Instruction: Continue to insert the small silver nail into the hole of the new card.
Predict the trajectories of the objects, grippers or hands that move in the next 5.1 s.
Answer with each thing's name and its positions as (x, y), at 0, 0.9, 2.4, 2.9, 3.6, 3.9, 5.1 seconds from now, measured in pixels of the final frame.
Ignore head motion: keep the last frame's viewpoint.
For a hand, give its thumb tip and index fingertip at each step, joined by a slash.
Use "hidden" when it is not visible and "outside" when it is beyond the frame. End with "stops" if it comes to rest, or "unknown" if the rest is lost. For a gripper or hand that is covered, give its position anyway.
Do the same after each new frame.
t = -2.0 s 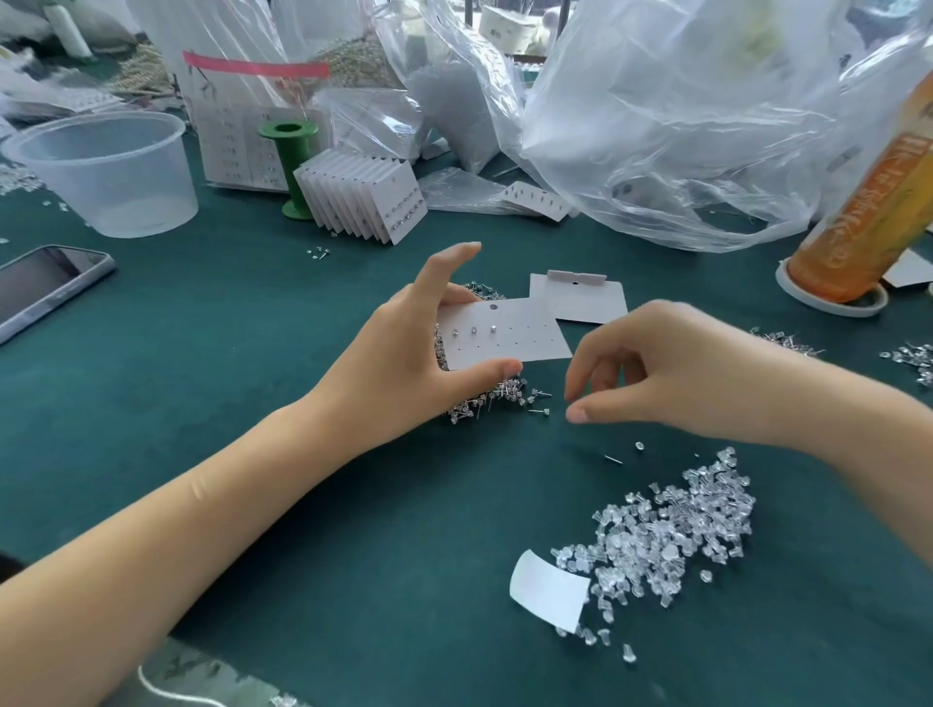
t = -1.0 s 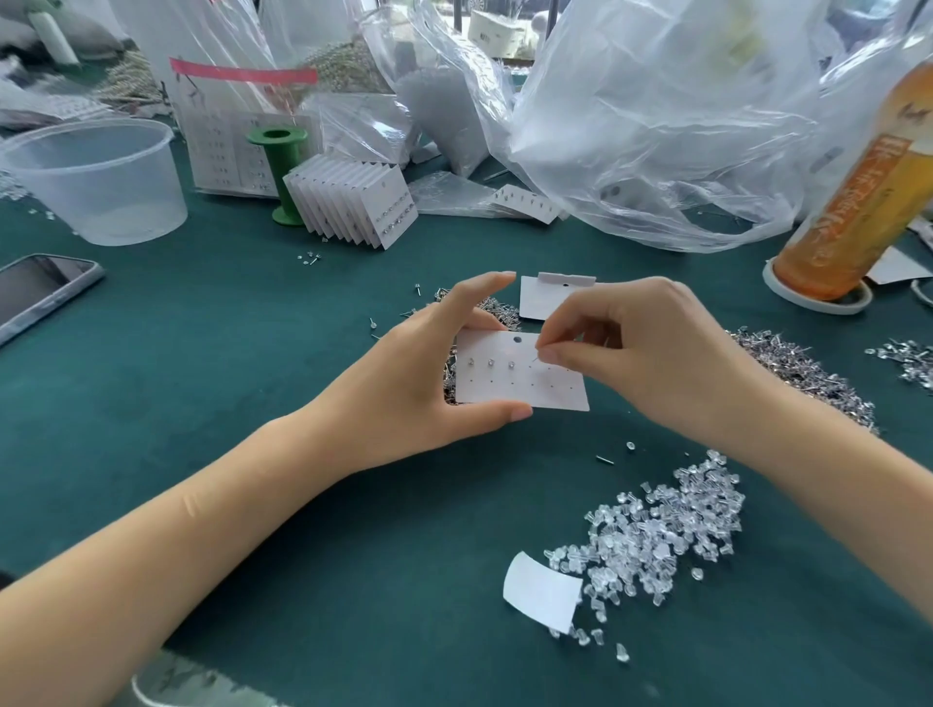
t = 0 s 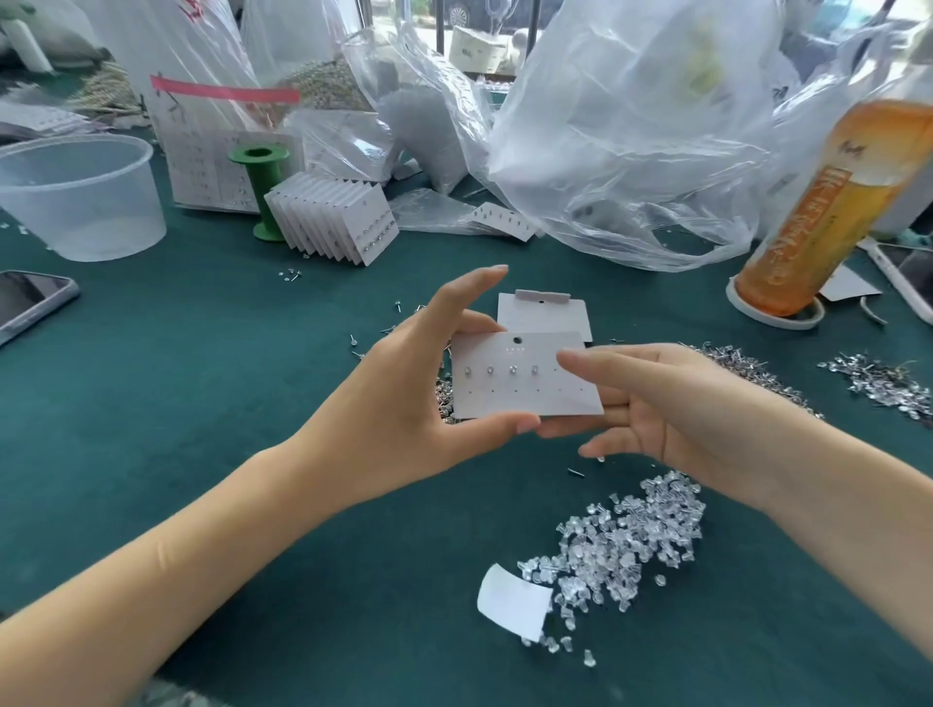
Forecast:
white earring display card: (525, 375) (743, 411) (814, 410) (750, 456) (693, 527) (687, 529) (697, 535)
left hand: (540, 424)/(512, 264) (764, 471)/(775, 294) (682, 456)/(696, 459) (679, 405)/(678, 411) (709, 486)/(712, 489) (705, 492)/(712, 497) (715, 494)/(707, 496)
right hand: (561, 365)/(527, 378) (752, 418)/(695, 399) (813, 411)/(803, 398) (740, 457)/(741, 449) (737, 491)/(710, 504) (729, 492)/(711, 504) (752, 490)/(720, 507)

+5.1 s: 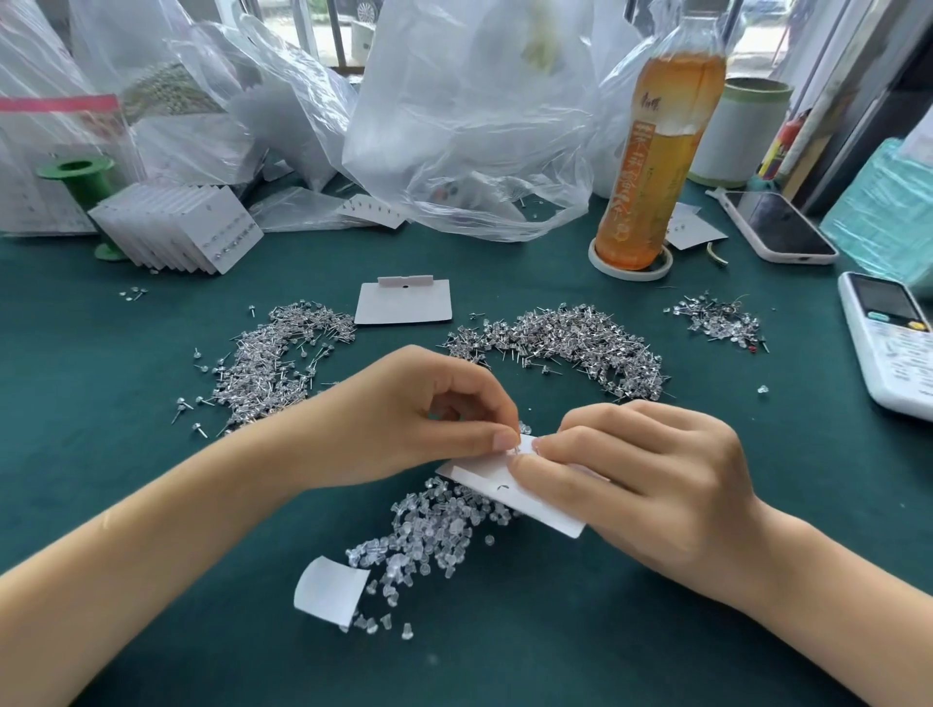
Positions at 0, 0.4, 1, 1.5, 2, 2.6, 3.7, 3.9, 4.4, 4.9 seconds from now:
white earring display card: (510, 487) (516, 493) (512, 499) (617, 349) (603, 352) (594, 358) (537, 430) (514, 461) (509, 488) (510, 490)
clear plastic earring back: hidden hidden hidden (521, 426) (532, 432) (513, 423) (507, 401) (506, 396) hidden hidden
left hand: (518, 444)/(517, 448) (522, 450)/(522, 457) (517, 454)/(520, 463) (516, 401)/(525, 397) (525, 424)/(538, 423) (506, 416)/(513, 417) (484, 390)/(490, 386) (509, 392)/(511, 390) (534, 442)/(541, 450) (536, 446)/(542, 450)
right hand: (556, 434)/(532, 455) (552, 438)/(535, 465) (543, 440)/(529, 466) (603, 351)/(607, 341) (593, 363)/(598, 346) (587, 367)/(590, 353) (576, 389)/(550, 403) (556, 413)/(536, 435) (545, 427)/(531, 442) (544, 428)/(534, 447)

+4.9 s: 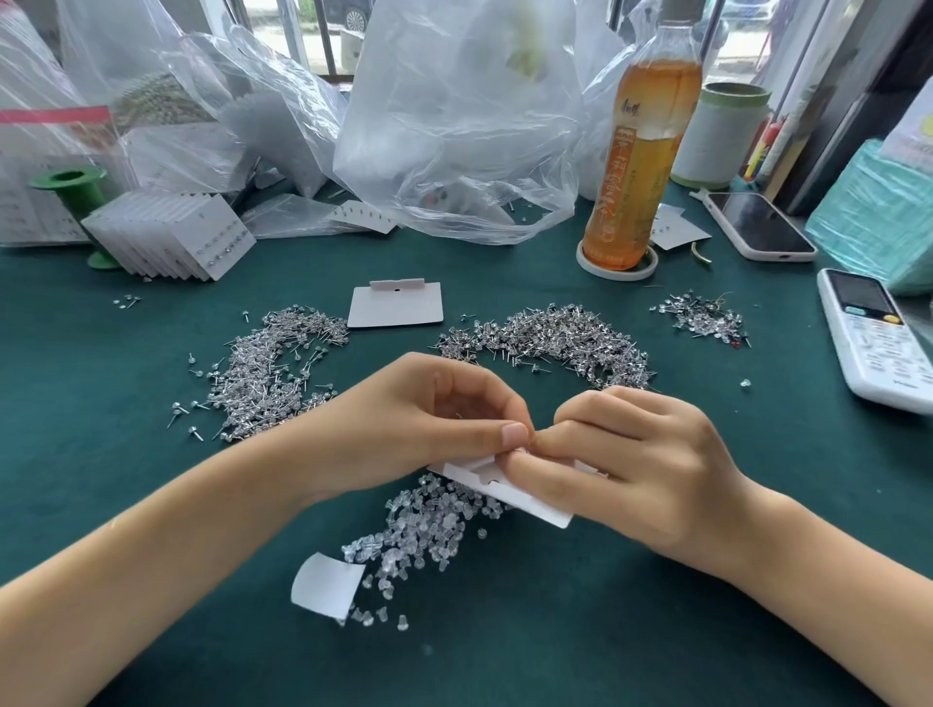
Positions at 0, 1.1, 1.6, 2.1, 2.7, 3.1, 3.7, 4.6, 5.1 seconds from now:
right hand: (534, 424)/(524, 443) (537, 423)/(511, 441) (532, 425)/(509, 437) (534, 426)/(514, 448) (535, 424)/(508, 440) (528, 433)/(514, 449) (521, 433)/(514, 456) (525, 437)/(542, 453) (528, 439)/(537, 457)

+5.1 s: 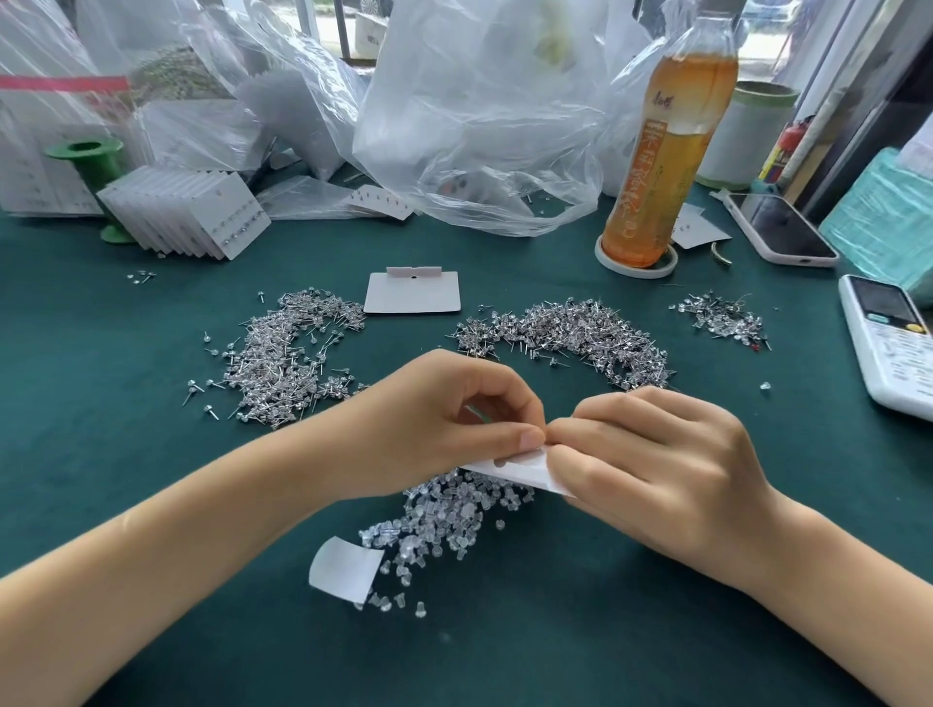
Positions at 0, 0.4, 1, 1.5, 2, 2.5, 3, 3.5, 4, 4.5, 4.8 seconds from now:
white earring display card: (525, 469) (525, 476) (559, 374) (314, 306) (282, 327) (305, 361) (302, 360) (301, 361) (305, 367) (291, 349) (269, 328)
small silver stud nail: hidden hidden hidden hidden (287, 327) (312, 359) (311, 354) (309, 354) (314, 360) (299, 344) (276, 324)
small silver stud nail: hidden hidden hidden (355, 385) (337, 385) (319, 320) (321, 346) (328, 348) (342, 354) (307, 338) (287, 320)
left hand: (543, 441)/(542, 449) (542, 451)/(545, 452) (557, 432)/(562, 302) (332, 356)/(309, 267) (302, 370)/(273, 290) (319, 403)/(317, 303) (314, 405)/(309, 289) (315, 402)/(307, 288) (313, 406)/(312, 295) (302, 390)/(294, 277) (292, 369)/(264, 258)
right hand: (550, 431)/(557, 450) (548, 431)/(558, 457) (564, 376)/(569, 350) (435, 362)/(446, 361) (347, 387)/(341, 385) (333, 331)/(330, 325) (333, 338)/(324, 331) (342, 340)/(334, 339) (353, 346)/(355, 340) (348, 315)/(349, 300) (344, 399)/(347, 387)

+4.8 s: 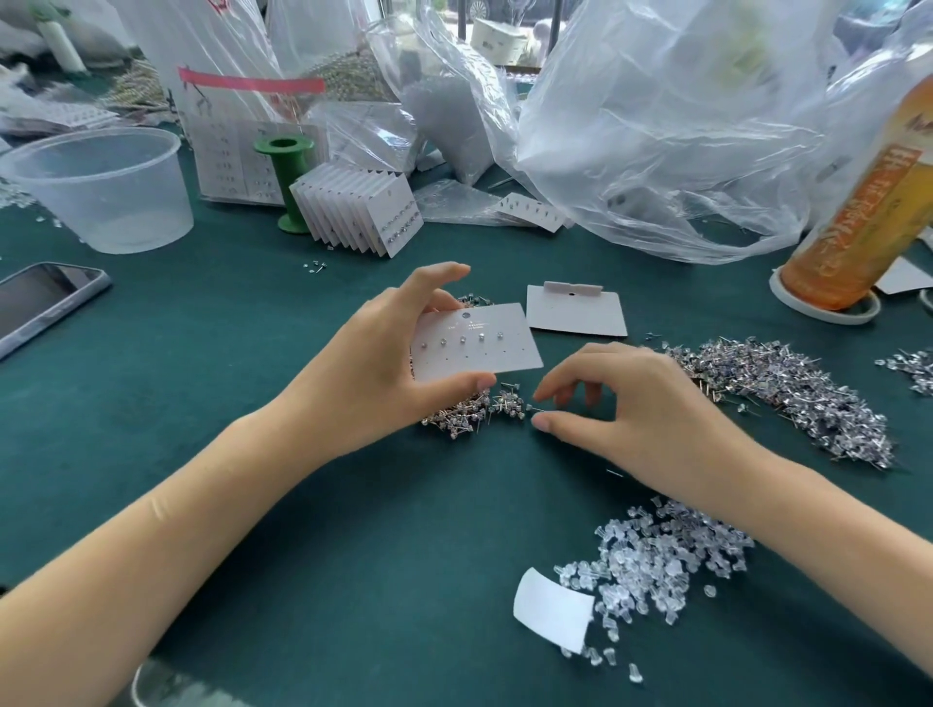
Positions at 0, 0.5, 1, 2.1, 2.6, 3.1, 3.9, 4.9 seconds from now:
white earring display card: (474, 341) (475, 346) (500, 372) (589, 418) (810, 372) (822, 393) (797, 444) (730, 509)
small silver stud nail: (481, 338) (483, 343) (509, 368) (601, 411) hidden hidden hidden hidden
small silver stud nail: (500, 337) (503, 340) (532, 368) (631, 414) hidden hidden hidden hidden
small silver stud nail: (532, 408) (531, 403) (553, 364) hidden hidden hidden hidden hidden
left hand: (498, 386)/(472, 270) (497, 389)/(476, 275) (515, 420)/(512, 293) (605, 474)/(611, 313) (748, 333)/(722, 274) (697, 452)/(708, 450) (689, 375)/(695, 377) (804, 481)/(784, 489)
right hand: (533, 421)/(534, 409) (531, 401)/(533, 408) (547, 354)/(543, 352) (638, 412)/(622, 433) (864, 399)/(865, 393) (873, 413)/(857, 401) (864, 454)/(871, 456) (793, 492)/(774, 493)

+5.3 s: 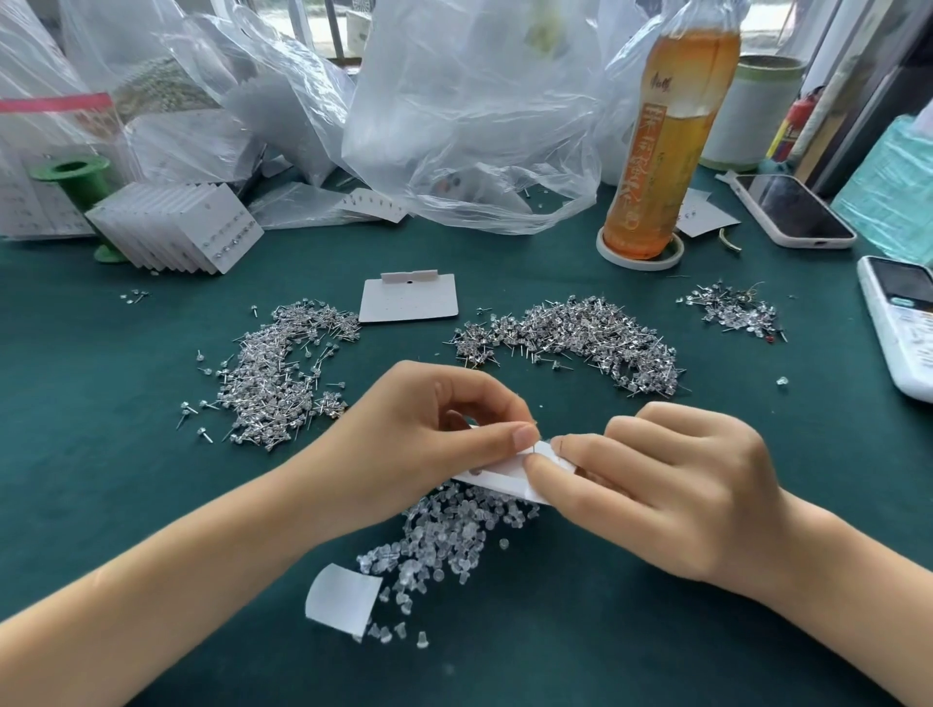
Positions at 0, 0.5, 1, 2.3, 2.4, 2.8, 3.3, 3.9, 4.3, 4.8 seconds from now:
white earring display card: (510, 474) (509, 482) (490, 494) (483, 477) (476, 480) (479, 488) (480, 491) (481, 497) (466, 483) (468, 497)
left hand: (541, 440)/(538, 450) (543, 455)/(543, 463) (542, 474)/(540, 473) (498, 328)/(496, 336) (524, 386)/(525, 394) (553, 445)/(548, 456) (550, 449)/(545, 460) (546, 458)/(551, 465) (531, 438)/(535, 453) (527, 450)/(529, 463)
right hand: (565, 443)/(542, 453) (567, 444)/(539, 455) (558, 439)/(531, 453) (571, 439)/(542, 455) (560, 441)/(526, 457) (557, 433)/(529, 457) (557, 436)/(527, 460) (556, 443)/(531, 468) (538, 445)/(517, 455) (548, 436)/(518, 458)

